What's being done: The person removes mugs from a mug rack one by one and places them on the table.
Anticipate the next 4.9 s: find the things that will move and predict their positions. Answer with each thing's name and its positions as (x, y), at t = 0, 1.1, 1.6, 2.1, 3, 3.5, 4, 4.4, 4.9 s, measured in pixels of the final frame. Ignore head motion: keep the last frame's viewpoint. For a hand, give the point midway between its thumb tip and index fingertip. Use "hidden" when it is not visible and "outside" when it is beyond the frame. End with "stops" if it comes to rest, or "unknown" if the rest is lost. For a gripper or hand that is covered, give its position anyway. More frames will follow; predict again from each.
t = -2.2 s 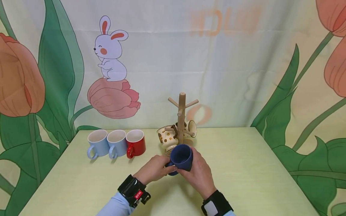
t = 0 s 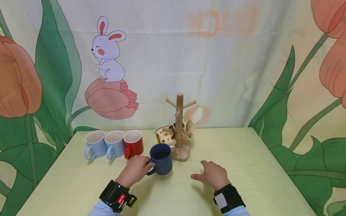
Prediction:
dark blue mug: (161, 159) (106, 164) (87, 165) (87, 166) stops
left hand: (152, 160) (102, 164) (86, 169) (86, 170) (91, 151) (116, 143) (142, 141) (156, 133) (163, 129)
right hand: (191, 163) (194, 161) (194, 162) (194, 162) (193, 162) (194, 161) (192, 155) (188, 144) (184, 135)

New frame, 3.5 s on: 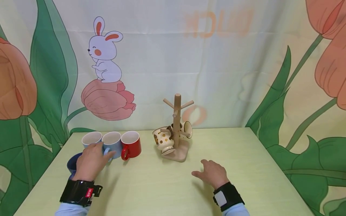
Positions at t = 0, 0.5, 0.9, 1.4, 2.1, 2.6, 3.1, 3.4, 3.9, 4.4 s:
cream patterned mug: (164, 140) (164, 140) (164, 140) (164, 140) (167, 142) (166, 143) (167, 145) (168, 146) (169, 147) (172, 148)
cream patterned mug: (185, 130) (185, 130) (185, 130) (185, 130) (185, 128) (184, 127) (182, 127) (177, 127) (168, 128) (167, 128)
left hand: (113, 144) (140, 142) (154, 133) (161, 130) (159, 129) (159, 131) (161, 132) (162, 132) (163, 134) (164, 135)
right hand: (192, 161) (190, 156) (186, 144) (182, 136) (182, 134) (183, 133) (183, 132) stops

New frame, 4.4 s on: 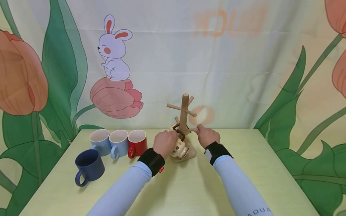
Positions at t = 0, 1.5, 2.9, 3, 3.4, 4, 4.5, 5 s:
cream patterned mug: (174, 128) (173, 128) (175, 127) (174, 127) (173, 128) (170, 132) (169, 134) (169, 137)
left hand: (170, 134) (175, 136) (170, 120) (169, 121) (167, 122) (164, 123) stops
right hand: (191, 129) (190, 127) (174, 139) (174, 139) (177, 138) (180, 136) (183, 135) (185, 134)

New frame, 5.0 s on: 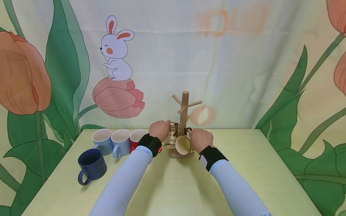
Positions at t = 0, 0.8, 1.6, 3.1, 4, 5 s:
left hand: (165, 124) (164, 126) (165, 128) (158, 138) (159, 158) (158, 160)
right hand: (186, 134) (188, 131) (188, 130) (200, 134) (189, 141) (184, 140)

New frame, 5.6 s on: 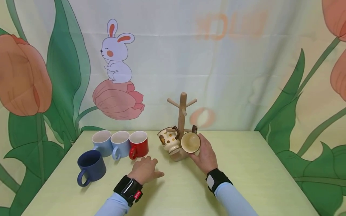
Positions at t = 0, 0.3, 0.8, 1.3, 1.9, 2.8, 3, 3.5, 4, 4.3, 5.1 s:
cream patterned mug: (191, 142) (197, 144) (206, 152) (199, 162) (184, 183) (186, 187) (187, 185) (181, 174) (171, 164) (160, 157) (126, 162)
left hand: (158, 163) (157, 163) (157, 163) (160, 159) (170, 160) (172, 177) (172, 176) (168, 169) (161, 161) (152, 157) (122, 163)
right hand: (187, 140) (191, 141) (198, 146) (192, 153) (179, 170) (181, 170) (183, 167) (186, 158) (192, 167) (193, 166) (194, 164)

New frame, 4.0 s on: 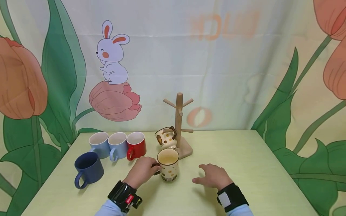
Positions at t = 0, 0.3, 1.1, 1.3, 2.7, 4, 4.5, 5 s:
cream patterned mug: (169, 164) (158, 157) (123, 163) (118, 164) (110, 164) stops
left hand: (158, 162) (149, 157) (120, 164) (115, 166) (110, 159) (156, 134) (163, 130) (163, 130)
right hand: (190, 166) (190, 165) (191, 164) (191, 164) (191, 165) (189, 139) (183, 131) (185, 129)

